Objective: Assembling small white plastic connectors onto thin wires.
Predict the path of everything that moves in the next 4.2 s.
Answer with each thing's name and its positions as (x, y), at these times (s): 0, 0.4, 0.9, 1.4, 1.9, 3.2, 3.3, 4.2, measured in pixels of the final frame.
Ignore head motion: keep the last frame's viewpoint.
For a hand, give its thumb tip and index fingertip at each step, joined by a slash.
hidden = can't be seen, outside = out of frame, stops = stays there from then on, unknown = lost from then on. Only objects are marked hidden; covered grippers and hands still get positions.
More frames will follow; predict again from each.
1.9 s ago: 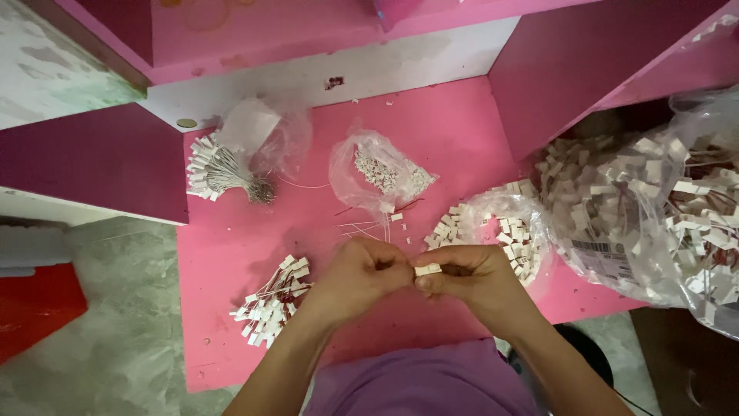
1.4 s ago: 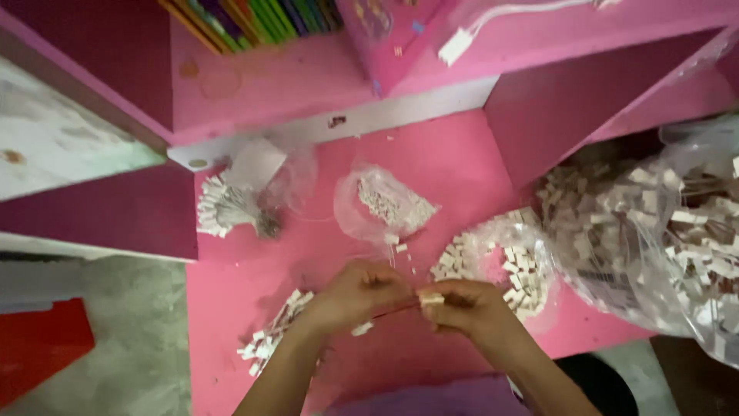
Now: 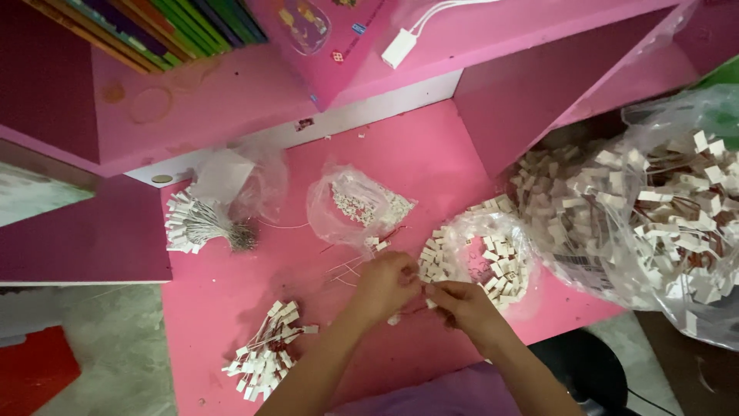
white connector with red wires: (431, 303) (425, 301) (417, 298) (415, 296) (395, 341) (427, 325) (434, 299) (421, 301)
white wire pair with plug: hidden hidden hidden hidden (380, 283) (381, 317) (392, 319) (408, 317)
red wire pair with plug: (383, 244) (383, 244) (383, 244) (383, 244) (383, 244) (411, 250) stops
left hand: (416, 283)/(411, 272) (411, 305)/(412, 279) (406, 312)/(409, 292) (392, 295)/(396, 281) (383, 301)/(375, 295) (380, 276)/(391, 275) (395, 296)/(405, 300) (395, 329)/(399, 343)
right hand: (430, 289)/(421, 295) (431, 287)/(420, 293) (427, 281)/(428, 286) (420, 284)/(421, 289) (391, 306)/(389, 296) (415, 322)/(402, 306) (424, 279)/(414, 280) (431, 278)/(424, 286)

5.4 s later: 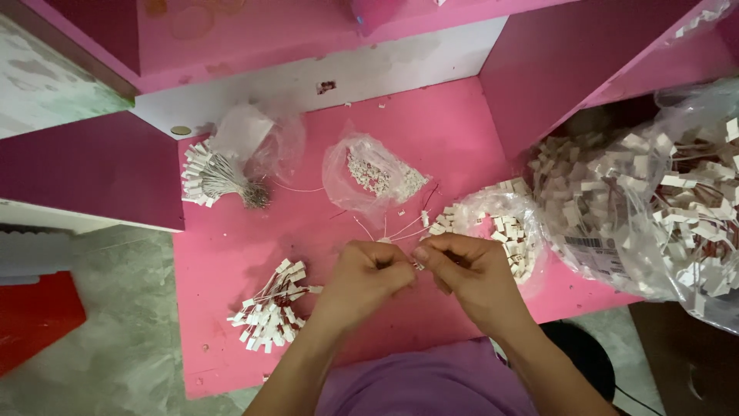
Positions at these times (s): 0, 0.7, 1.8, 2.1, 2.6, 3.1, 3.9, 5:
white connector with red wires: (419, 265) (422, 265) (423, 281) (416, 290) (413, 270) (415, 270) hidden hidden
white wire pair with plug: (411, 266) (383, 297) (397, 314) (388, 317) (397, 277) hidden hidden hidden
left hand: (408, 268)/(408, 282) (349, 189)/(351, 185) (406, 271)/(416, 241) (405, 279)/(410, 265) (408, 283)/(409, 260) (408, 279)/(411, 259) (280, 282)/(272, 278) (374, 263)/(366, 262)
right hand: (423, 255)/(416, 258) (434, 246)/(422, 252) (421, 263)/(413, 267) (422, 275)/(413, 278) (428, 257)/(429, 264) (424, 257)/(427, 264) (485, 223)/(489, 221) (424, 222)/(433, 221)

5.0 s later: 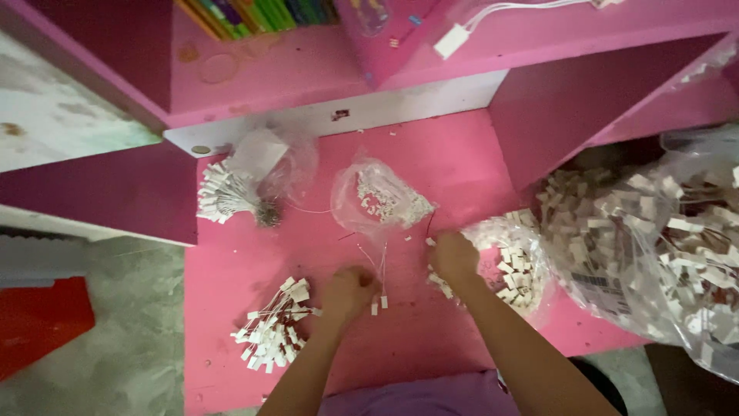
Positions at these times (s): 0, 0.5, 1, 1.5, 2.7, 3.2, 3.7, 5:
red wire pair with plug: (430, 233) (411, 264) (400, 294) (408, 303) (397, 313) (390, 303) (381, 303) (390, 333)
white connector housing: hidden hidden (441, 318) hidden hidden hidden (428, 285) (432, 294)
left hand: (379, 287)/(371, 285) (412, 261)/(416, 261) (389, 257)/(399, 253) (415, 297)/(417, 299) (403, 301)/(409, 305) (392, 292)/(397, 298) (380, 294)/(381, 304) (395, 315)/(385, 320)
right hand: (431, 247)/(440, 246) (419, 285)/(418, 283) (431, 293)/(405, 299) (440, 288)/(424, 275) (430, 272)/(414, 281) (425, 279)/(415, 279) (436, 292)/(412, 263) (436, 307)/(418, 282)

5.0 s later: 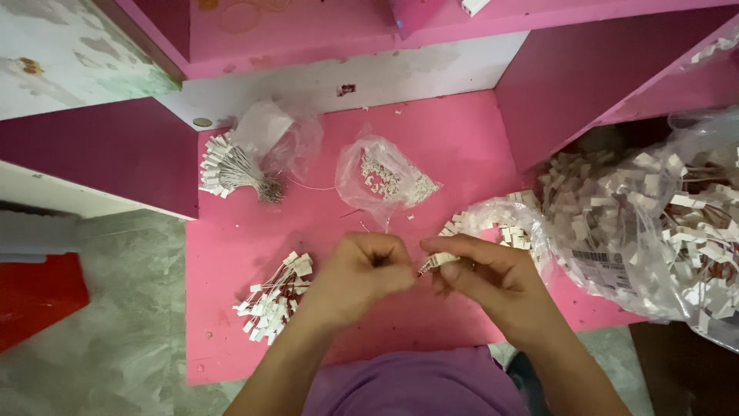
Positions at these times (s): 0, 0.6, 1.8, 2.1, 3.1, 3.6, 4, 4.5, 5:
red wire pair with plug: (418, 273) (418, 265) (366, 305) (405, 280) (402, 266) (396, 274) (400, 276) (406, 275) (426, 271)
white connector housing: (442, 259) (436, 259) (420, 278) (419, 275) (429, 261) (424, 267) (426, 267) (430, 268) (444, 263)
left hand: (407, 278)/(397, 283) (409, 270)/(407, 275) (401, 274)/(404, 288) (405, 276)/(403, 286) (407, 270)/(403, 261) (410, 279)/(411, 268) (412, 278)/(410, 266) (374, 222)/(376, 218) (372, 191)/(374, 178)
right hand: (447, 271)/(428, 248) (441, 262)/(427, 255) (427, 274)/(415, 272) (425, 275)/(413, 272) (442, 253)/(424, 257) (432, 262)/(416, 261) (436, 260)/(421, 262) (439, 263)/(429, 264) (447, 254)/(439, 261)

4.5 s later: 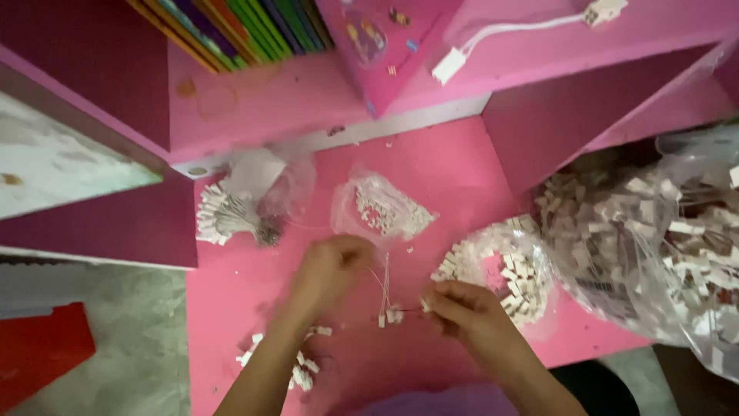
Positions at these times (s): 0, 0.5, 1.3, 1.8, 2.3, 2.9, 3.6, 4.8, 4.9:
red wire pair with plug: (403, 312) (424, 304) (414, 292) (431, 299) (418, 331) (408, 358) (389, 365) (402, 359) (403, 356)
white connector housing: (427, 304) (443, 295) (432, 284) (448, 288) (440, 303) (414, 339) (402, 344) (423, 343) (422, 342)
white wire pair with plug: (386, 289) (386, 289) hidden hidden hidden (384, 298) (380, 289) (383, 338) (383, 341)
left hand: (368, 258)/(371, 253) (368, 218)/(370, 204) (418, 275)/(424, 263) (440, 302)/(441, 281) (437, 317)/(435, 300) (385, 303)/(384, 308) (382, 311)/(387, 308) (393, 333)/(396, 336) (396, 337)/(400, 339)
right hand: (435, 299)/(426, 298) (445, 286)/(437, 293) (433, 272)/(423, 273) (459, 274)/(450, 276) (444, 287)/(440, 293) (402, 320)/(403, 323) (390, 323)/(388, 328) (413, 313)/(404, 306) (413, 311)/(404, 306)

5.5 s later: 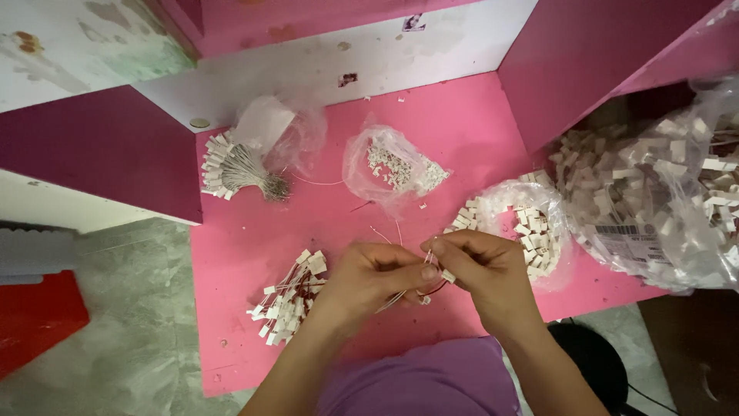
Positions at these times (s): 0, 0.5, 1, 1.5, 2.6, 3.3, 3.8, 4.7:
red wire pair with plug: (433, 291) (429, 262) hidden hidden (441, 263) (419, 285) hidden hidden
white connector housing: (448, 276) (444, 257) (432, 267) (426, 269) (460, 259) (441, 274) (435, 258) (428, 266)
white wire pair with plug: (413, 278) (424, 262) (422, 269) hidden (419, 262) (395, 295) hidden hidden
left hand: (429, 272)/(430, 279) (409, 267)/(415, 274) (411, 276)/(405, 287) (419, 276)/(419, 282) (414, 207)/(411, 205) (433, 257)/(438, 248) (430, 269)/(429, 256) (424, 272)/(423, 257)
right hand: (439, 246)/(431, 247) (452, 235)/(439, 245) (433, 249)/(428, 253) (424, 253)/(419, 257) (465, 238)/(453, 252) (442, 252)/(433, 265) (445, 248)/(443, 250) (444, 254)/(445, 259)

